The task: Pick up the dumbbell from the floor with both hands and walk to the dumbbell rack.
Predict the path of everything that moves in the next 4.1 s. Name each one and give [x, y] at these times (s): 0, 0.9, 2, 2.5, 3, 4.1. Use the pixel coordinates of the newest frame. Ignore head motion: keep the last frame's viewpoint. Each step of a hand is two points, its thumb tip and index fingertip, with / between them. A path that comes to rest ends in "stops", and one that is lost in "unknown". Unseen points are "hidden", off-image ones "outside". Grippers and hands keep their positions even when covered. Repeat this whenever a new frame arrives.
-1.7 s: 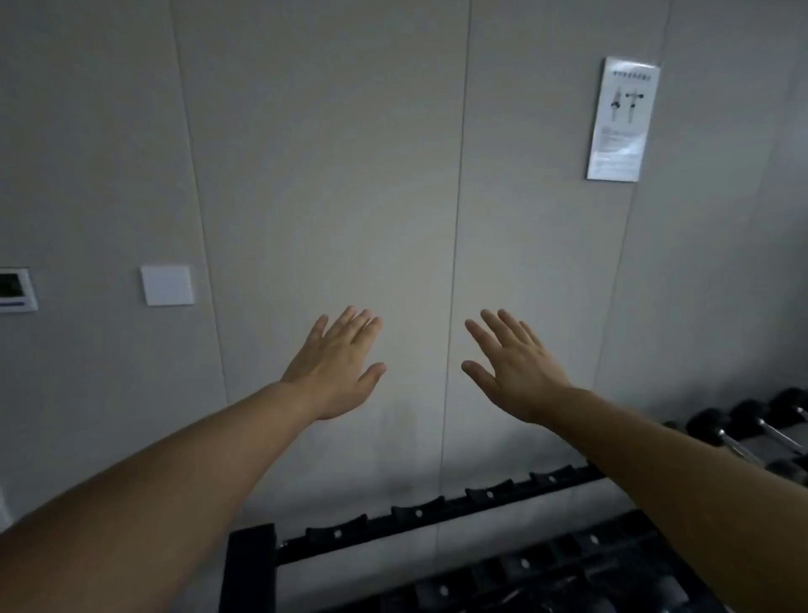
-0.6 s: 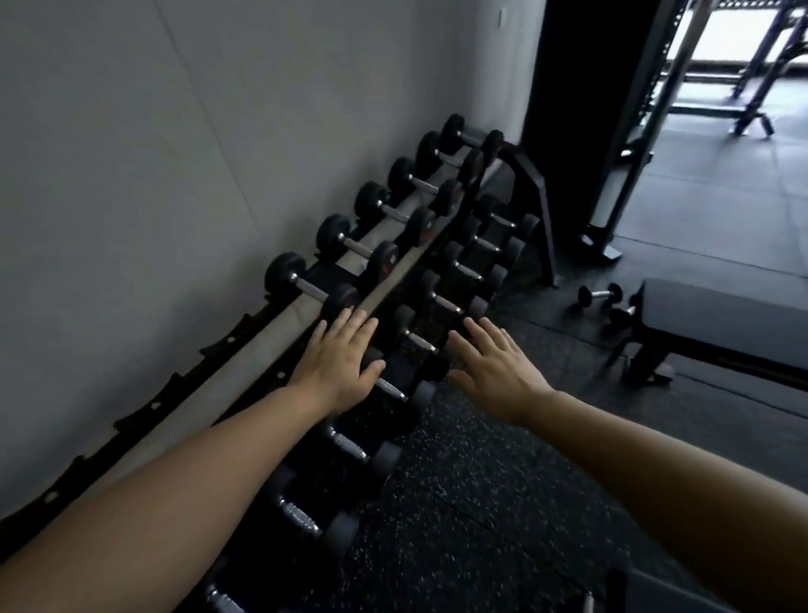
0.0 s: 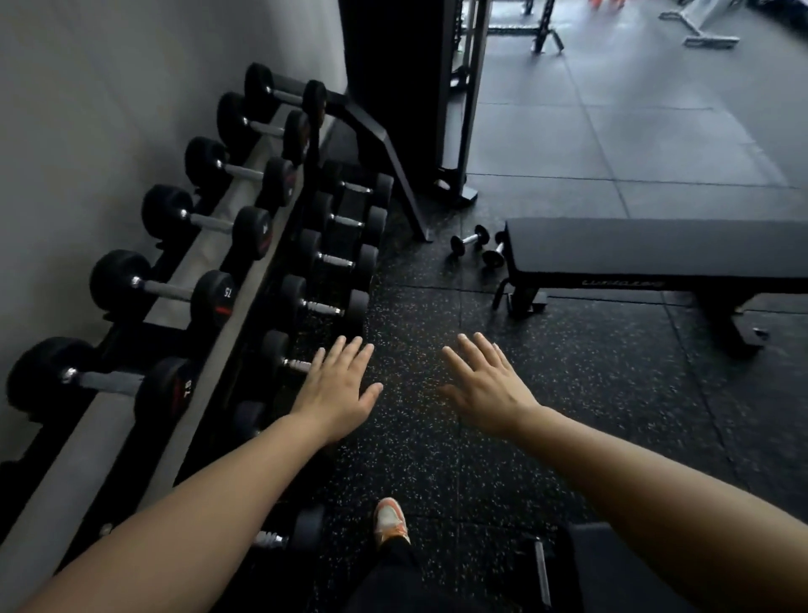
left hand: [379, 381]/[368, 339] [438, 255]/[433, 239] [449, 158]/[445, 154] [466, 148]/[463, 147] [477, 197]/[476, 197] [476, 230]/[472, 230]
right hand: [443, 384]/[446, 343] [485, 262]/[490, 249] [490, 166]/[497, 163] [503, 156]/[511, 157] [501, 198]/[509, 201] [497, 241]/[503, 246]

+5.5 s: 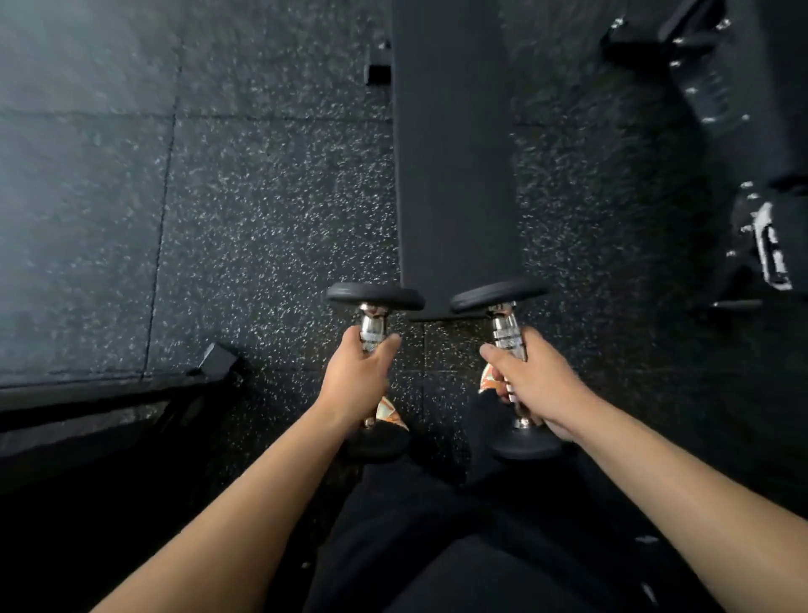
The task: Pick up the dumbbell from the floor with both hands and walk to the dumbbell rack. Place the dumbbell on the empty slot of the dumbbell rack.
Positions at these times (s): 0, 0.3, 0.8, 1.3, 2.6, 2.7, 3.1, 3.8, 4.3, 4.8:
small thin-headed black dumbbell: [374, 367] [565, 346] outside outside outside outside outside outside outside outside
small thin-headed black dumbbell: [513, 367] [748, 402] outside outside outside outside outside outside outside outside
left hand: [394, 331]/[381, 344] [613, 320]/[588, 326] outside outside outside outside outside outside outside outside
right hand: [483, 346]/[495, 348] [722, 365]/[717, 368] outside outside outside outside outside outside outside outside

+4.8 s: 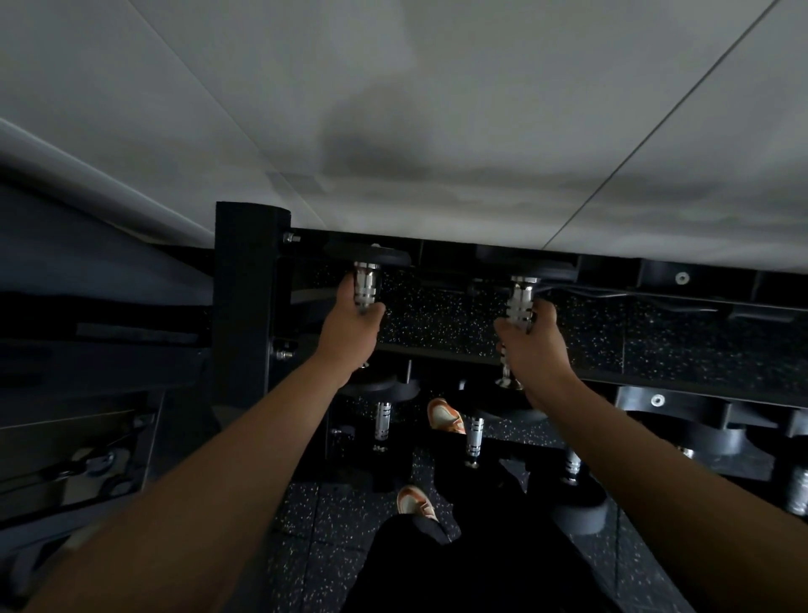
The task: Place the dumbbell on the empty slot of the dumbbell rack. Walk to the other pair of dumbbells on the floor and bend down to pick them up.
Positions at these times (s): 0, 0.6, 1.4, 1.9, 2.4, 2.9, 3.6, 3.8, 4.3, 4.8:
thicker black dumbbell with chrome handle: [227, 484] [227, 484] [227, 484] [227, 484] [227, 484] [227, 484] [229, 483] [230, 485] [233, 485] [210, 525]
thicker black dumbbell with chrome handle: [250, 443] [250, 443] [250, 443] [250, 443] [250, 443] [250, 443] [261, 439] [260, 440] [259, 440] [249, 479]
left hand: [380, 303]/[359, 272] [376, 334]/[342, 291] outside outside outside [172, 522]/[166, 517] [226, 474]/[215, 470] [224, 475]/[217, 472] [224, 471]/[225, 471] [195, 506]/[207, 507]
right hand: [500, 319]/[520, 303] [462, 318]/[522, 282] outside/[149, 580] outside [113, 571]/[123, 519] [212, 488]/[224, 457] [244, 444]/[254, 429] [243, 443]/[253, 431] [242, 443]/[252, 437] [228, 480]/[243, 476]

